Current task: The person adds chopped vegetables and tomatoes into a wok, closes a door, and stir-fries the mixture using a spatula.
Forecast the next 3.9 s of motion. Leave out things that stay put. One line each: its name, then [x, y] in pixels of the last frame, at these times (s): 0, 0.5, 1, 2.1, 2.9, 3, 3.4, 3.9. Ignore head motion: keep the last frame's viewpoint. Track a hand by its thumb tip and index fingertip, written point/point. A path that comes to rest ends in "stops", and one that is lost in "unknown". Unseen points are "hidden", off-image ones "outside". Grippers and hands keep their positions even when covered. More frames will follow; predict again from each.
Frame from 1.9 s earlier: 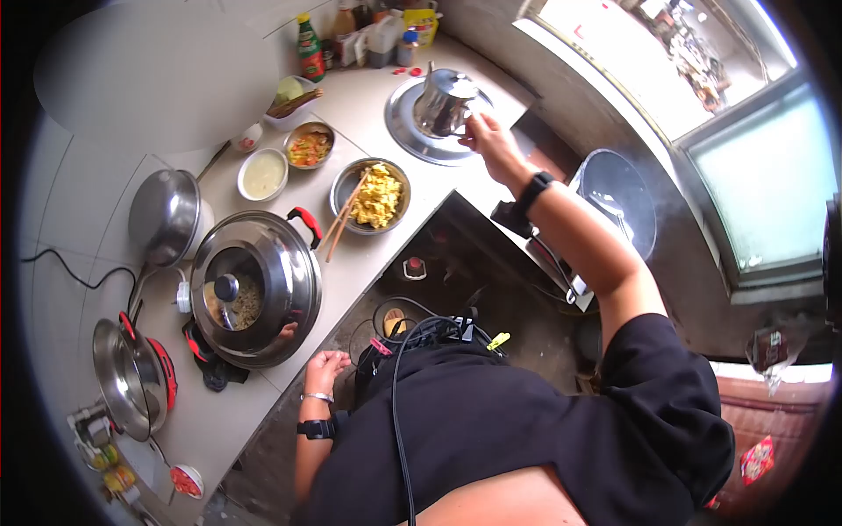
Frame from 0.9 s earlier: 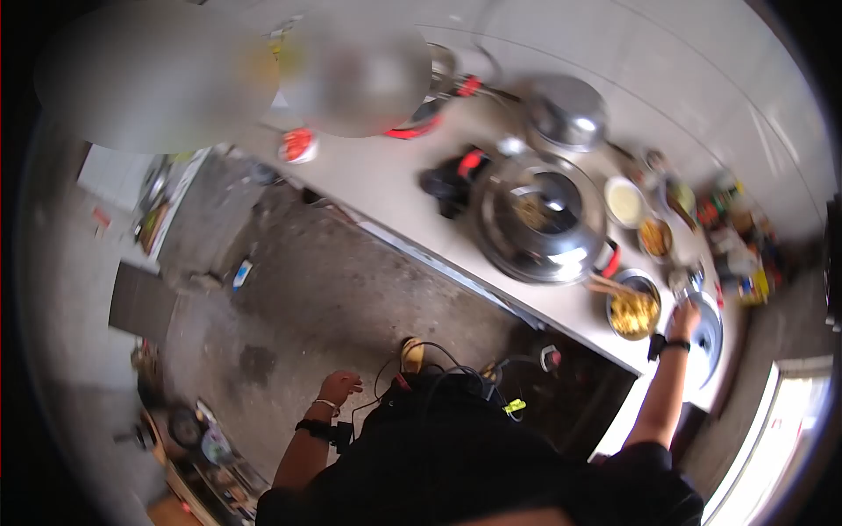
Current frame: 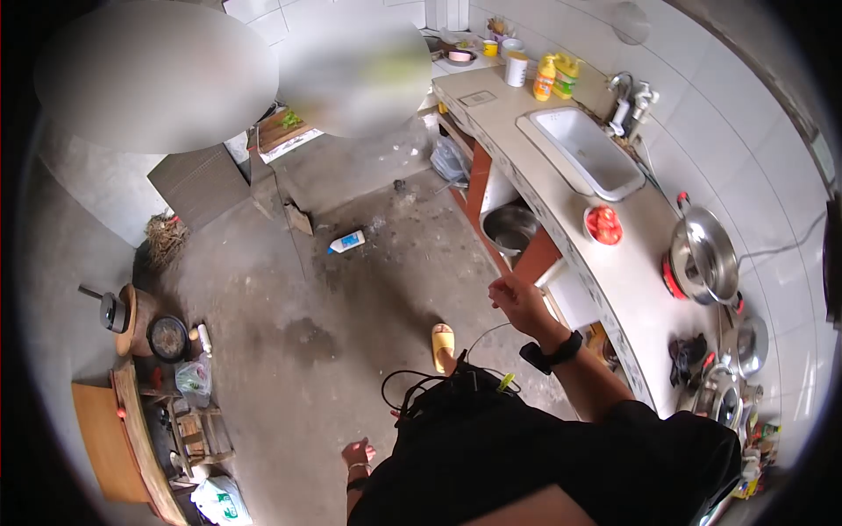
cleaver with wooden handle: hidden [316, 100] [316, 100] [309, 91] [306, 110] [301, 112] stops
left hand: [367, 439]/[367, 444] [279, 329]/[291, 341] [262, 196]/[261, 202] [298, 113]/[294, 101] [298, 120]/[287, 104] [300, 115]/[290, 104] [297, 106]/[290, 105] [286, 107]/[282, 105]
right hand: [494, 291]/[495, 289] [396, 139]/[398, 144] [362, 101]/[369, 105] [322, 105]/[328, 106] [318, 126]/[315, 130] [312, 126]/[310, 131] stops

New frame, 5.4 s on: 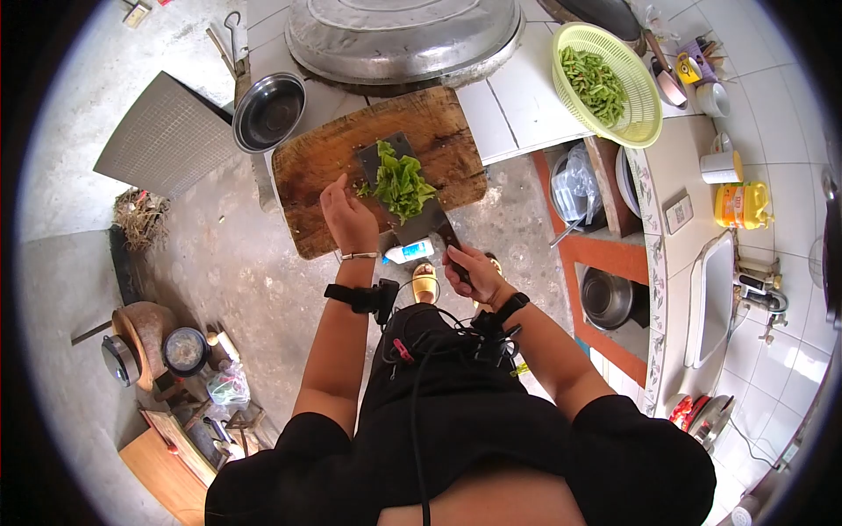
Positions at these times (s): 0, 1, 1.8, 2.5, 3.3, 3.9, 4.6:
cleaver with wooden handle: [407, 197] [455, 189] [685, 323] outside outside outside outside
chopped green peppers: [400, 184] [444, 176] [670, 307] [591, 520] outside outside outside
light green plastic colander: [606, 84] [606, 84] [628, 98] [687, 392] outside outside outside
cut green beans: [593, 85] [593, 85] [615, 98] [681, 382] outside outside outside
left hand: [352, 196]/[345, 177] [345, 152]/[345, 148] [601, 135]/[590, 129] [671, 385]/[658, 374] outside/[616, 523] outside outside
right hand: [452, 247]/[448, 261] [503, 252]/[495, 265] [659, 377]/[649, 376] outside outside outside outside

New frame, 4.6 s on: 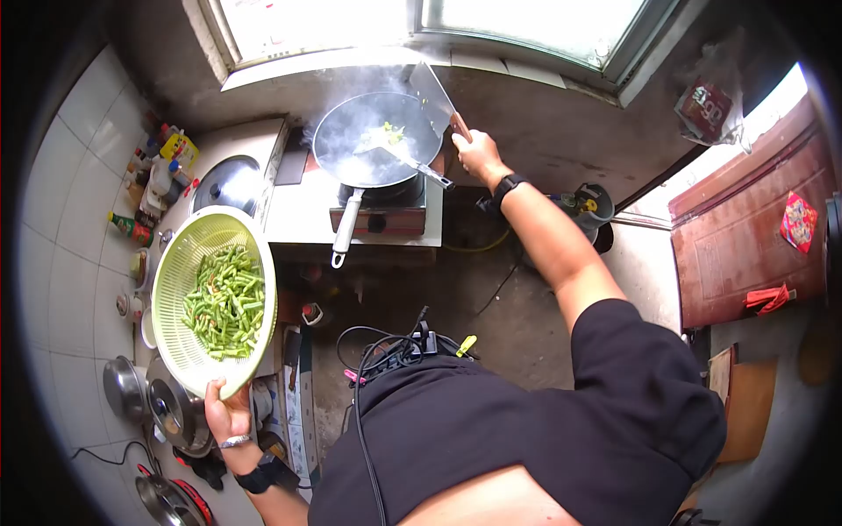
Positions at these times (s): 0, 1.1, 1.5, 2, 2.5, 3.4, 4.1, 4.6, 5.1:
cleaver with wooden handle: [434, 100] [550, 165] [559, 180] [539, 156] [526, 61] [336, 205] outside outside outside
light green plastic colander: [214, 301] [354, 94] [391, 90] [369, 87] [394, 90] [178, 276] outside outside outside
cut green beans: [225, 302] [342, 103] [378, 146] stops
left hand: [219, 380]/[220, 361] [311, 103]/[301, 77] [340, 100]/[346, 71] [317, 107]/[320, 73] [332, 107]/[348, 75] [201, 376]/[195, 362] outside outside outside
right hand: [454, 137]/[459, 146] [561, 227]/[556, 238] [567, 241]/[561, 251] [556, 219]/[553, 228] [522, 132]/[533, 132] [438, 268]/[425, 280] outside outside outside

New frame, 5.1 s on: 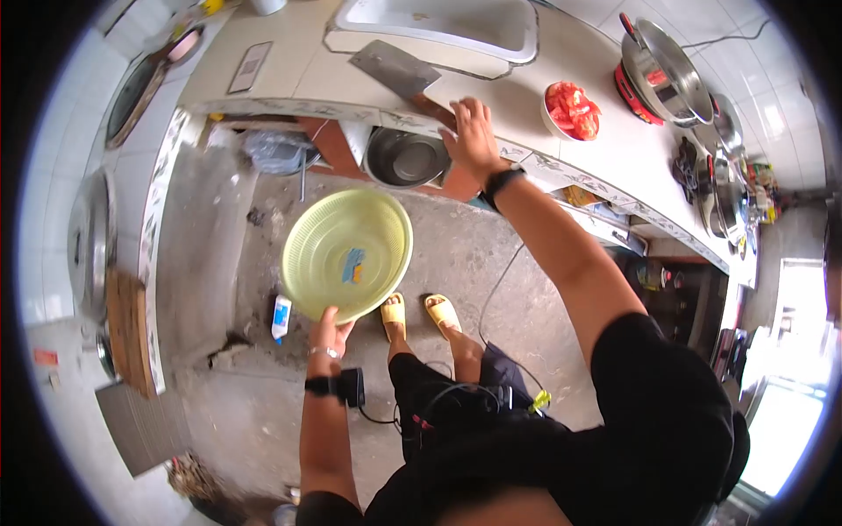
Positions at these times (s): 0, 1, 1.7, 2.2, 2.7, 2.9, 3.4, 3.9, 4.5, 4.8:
light green plastic colander: [347, 255] [410, 162] [410, 162] hidden hidden hidden hidden hidden hidden hidden
spatula with gray handle: [741, 389] [741, 389] [741, 389] [741, 389] [742, 386] [747, 379] [762, 387] [764, 377] [761, 387] [757, 371]
left hand: [335, 305]/[337, 300] [411, 245]/[407, 252] [537, 299]/[532, 299] [643, 275]/[637, 275] [648, 295]/[645, 294] [658, 307]/[654, 309] [699, 294]/[696, 293] [680, 292]/[677, 292] [688, 297]/[685, 299] [667, 294]/[664, 294]
right hand: [448, 133]/[456, 112] [518, 400]/[517, 400] [604, 466]/[599, 468] [714, 427]/[712, 430] [738, 394]/[740, 398] [743, 391]/[744, 393] [764, 400]/[764, 400] [765, 392]/[763, 396] [765, 397]/[763, 404] [758, 385]/[755, 388]

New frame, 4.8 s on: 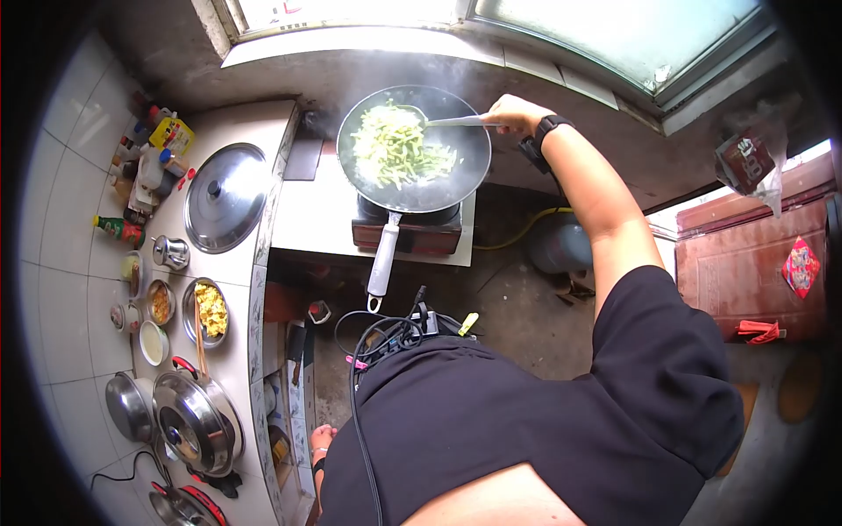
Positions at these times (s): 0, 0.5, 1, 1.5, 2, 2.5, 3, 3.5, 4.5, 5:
spatula with gray handle: [445, 122] [474, 159] [490, 120] [433, 127] [454, 173] [487, 112] [450, 139] [456, 139] [464, 181] [491, 113]
left hand: [329, 425]/[331, 424] [320, 406]/[322, 405] [318, 412]/[321, 412] [328, 421]/[330, 420] [322, 406]/[325, 405] [324, 417]/[327, 417] [327, 416]/[329, 416] [320, 408]/[322, 407] [325, 411]/[327, 410] [324, 415]/[326, 415]
right hand: [483, 121]/[492, 128] [534, 158]/[529, 147] [536, 112]/[549, 119] [482, 131]/[483, 125] [503, 176]/[506, 177] [519, 106]/[532, 112] [510, 141]/[502, 129] [504, 149]/[509, 147] [513, 178]/[517, 179] [532, 109]/[541, 114]

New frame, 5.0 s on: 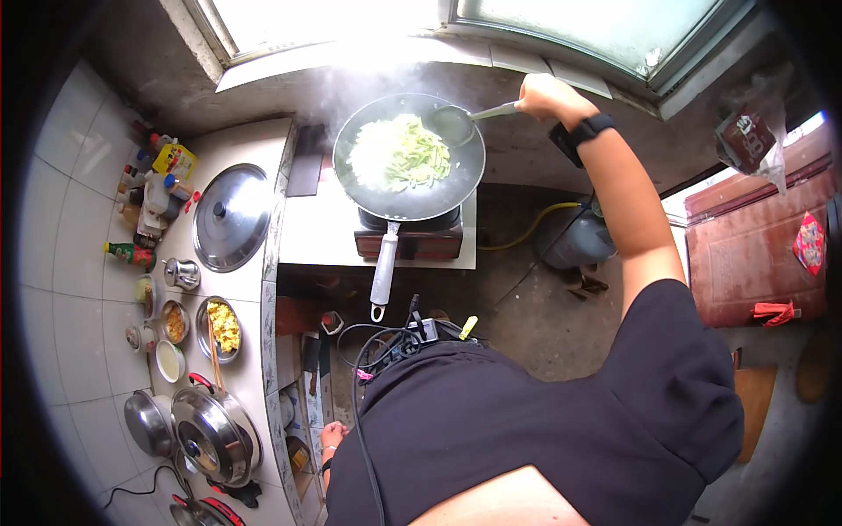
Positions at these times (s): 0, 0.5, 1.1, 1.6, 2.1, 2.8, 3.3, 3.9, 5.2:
spatula with gray handle: [476, 116] [414, 140] [434, 157] [443, 170] [429, 165] [434, 186] [434, 231] [472, 268] [472, 268]
left hand: [340, 423]/[342, 423] [345, 428]/[347, 428] [337, 416]/[339, 415] [337, 417]/[339, 417] [340, 419]/[342, 419] [352, 427]/[352, 426] [391, 495]/[391, 493] outside outside
right hand: [517, 108]/[528, 112] [470, 137]/[458, 126] [484, 161]/[486, 164] [496, 173]/[498, 174] [479, 175]/[480, 173] [488, 202]/[477, 192] [451, 237]/[443, 206] outside outside/[388, 525]

